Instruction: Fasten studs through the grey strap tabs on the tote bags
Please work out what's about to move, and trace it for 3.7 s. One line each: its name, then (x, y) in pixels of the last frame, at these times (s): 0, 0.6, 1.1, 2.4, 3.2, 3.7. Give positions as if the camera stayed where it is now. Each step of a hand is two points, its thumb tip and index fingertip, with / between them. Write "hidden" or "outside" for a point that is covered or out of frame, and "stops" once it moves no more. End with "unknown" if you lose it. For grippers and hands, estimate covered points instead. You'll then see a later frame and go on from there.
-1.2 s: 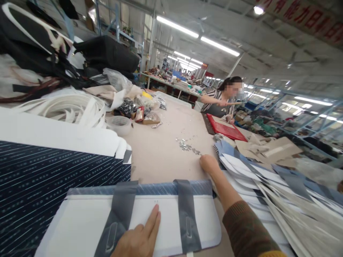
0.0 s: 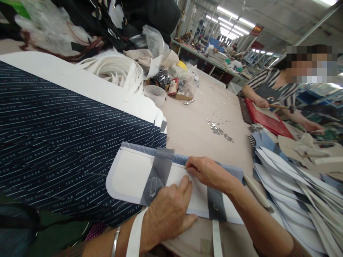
white-handled hand tool: (258, 193) (258, 193) (261, 187) (208, 160) (192, 160) (166, 150)
left hand: (195, 219)/(192, 184) (193, 207)/(189, 175) (192, 202)/(190, 174) (192, 201)/(190, 176) (191, 197)/(189, 179) (192, 199)/(187, 189)
right hand: (190, 168)/(186, 169) (258, 177)/(260, 170) (256, 184)/(254, 179) (221, 152)/(213, 158) (187, 159)/(182, 167) (165, 146)/(166, 158)

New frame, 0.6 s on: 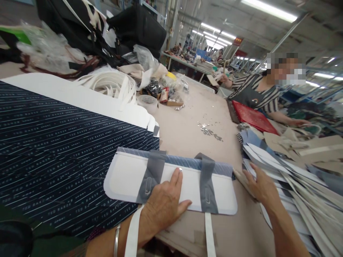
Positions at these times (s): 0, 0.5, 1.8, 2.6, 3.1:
white-handled hand tool: (244, 183) (244, 177) (187, 153) (174, 153) (154, 148)
left hand: (186, 202)/(181, 173) (185, 197)/(182, 172) (185, 196)/(182, 174) (183, 193)/(182, 177) (184, 195)/(180, 187)
right hand: (245, 170)/(247, 164) (243, 177)/(242, 173) (204, 148)/(199, 154) (176, 157)/(172, 165) (156, 148)/(158, 158)

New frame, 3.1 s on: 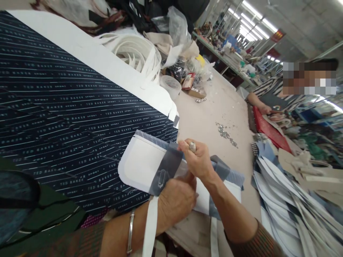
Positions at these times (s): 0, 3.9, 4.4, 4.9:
white-handled hand tool: (191, 146) hidden hidden outside
navy and white tote bag panel: (80, 100) (106, 115) (126, 90) (176, 196)
left hand: (196, 195)/(191, 185) (123, 73)/(126, 67) (150, 36)/(145, 31) (225, 164)/(219, 155)

